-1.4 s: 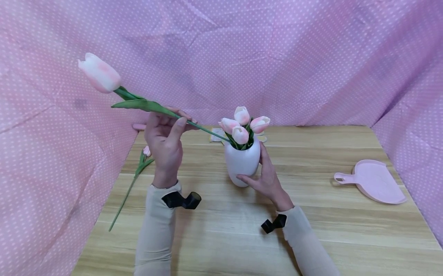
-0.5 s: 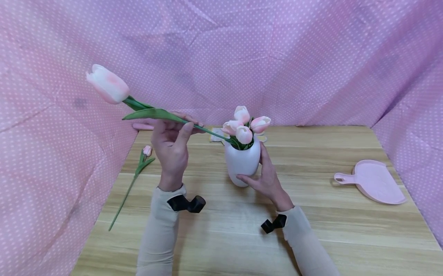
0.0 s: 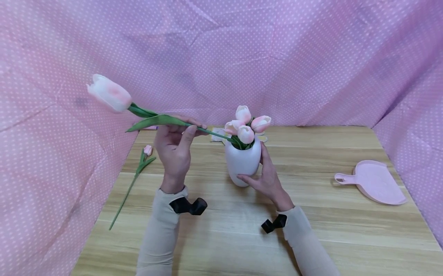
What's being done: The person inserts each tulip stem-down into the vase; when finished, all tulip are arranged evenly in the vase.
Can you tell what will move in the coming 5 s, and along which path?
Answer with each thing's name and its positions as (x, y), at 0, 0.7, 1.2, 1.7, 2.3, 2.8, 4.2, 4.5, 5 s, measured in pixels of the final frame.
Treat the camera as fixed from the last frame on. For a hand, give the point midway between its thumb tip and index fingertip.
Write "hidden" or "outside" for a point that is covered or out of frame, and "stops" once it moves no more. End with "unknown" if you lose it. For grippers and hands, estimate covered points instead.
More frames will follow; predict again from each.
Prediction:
pale pink and white tulip: (152, 117) (119, 101) (134, 98) (166, 104) (186, 129) (196, 131) (218, 128) stops
left hand: (189, 122) (160, 108) (172, 107) (197, 116) (218, 136) (220, 140) (229, 142) (224, 149) (194, 148)

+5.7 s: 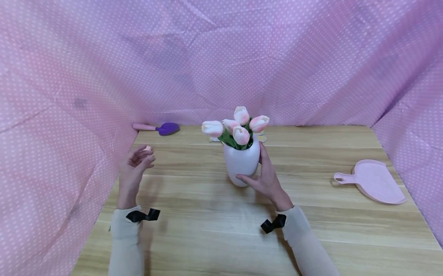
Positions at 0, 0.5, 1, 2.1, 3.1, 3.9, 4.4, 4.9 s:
pink tulip with green stem: (144, 163) (144, 163) (144, 163) (137, 176) (146, 179) (141, 175) (139, 173) (139, 172)
left hand: (146, 152) (130, 164) (128, 173) (130, 181) (143, 184) (138, 176) (136, 173) (137, 172)

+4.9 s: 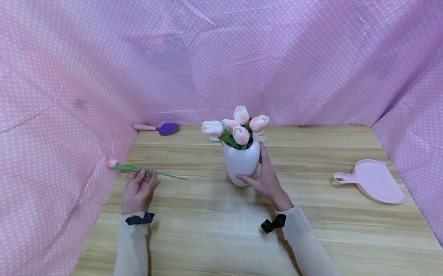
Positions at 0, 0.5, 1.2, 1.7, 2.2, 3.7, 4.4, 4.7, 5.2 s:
pink tulip with green stem: (138, 170) (139, 168) (139, 157) (145, 149) (155, 146) (148, 138) (167, 143) (172, 145) (180, 148)
left hand: (137, 171) (136, 169) (137, 158) (145, 149) (156, 146) (174, 136) (200, 143) (208, 145) (216, 147)

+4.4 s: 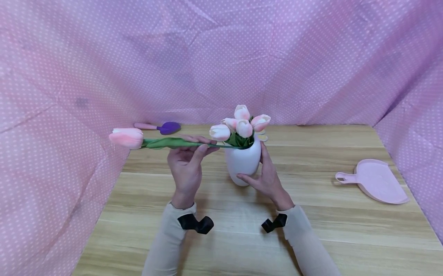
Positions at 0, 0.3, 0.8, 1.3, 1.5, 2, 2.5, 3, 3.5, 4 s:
pink tulip with green stem: (167, 143) (173, 144) (181, 147) (194, 144) (195, 144) (198, 146) (222, 139) (237, 135) (243, 130) (244, 131)
left hand: (201, 143) (208, 144) (216, 146) (225, 145) (219, 146) (211, 148) (234, 150) (242, 148) stops

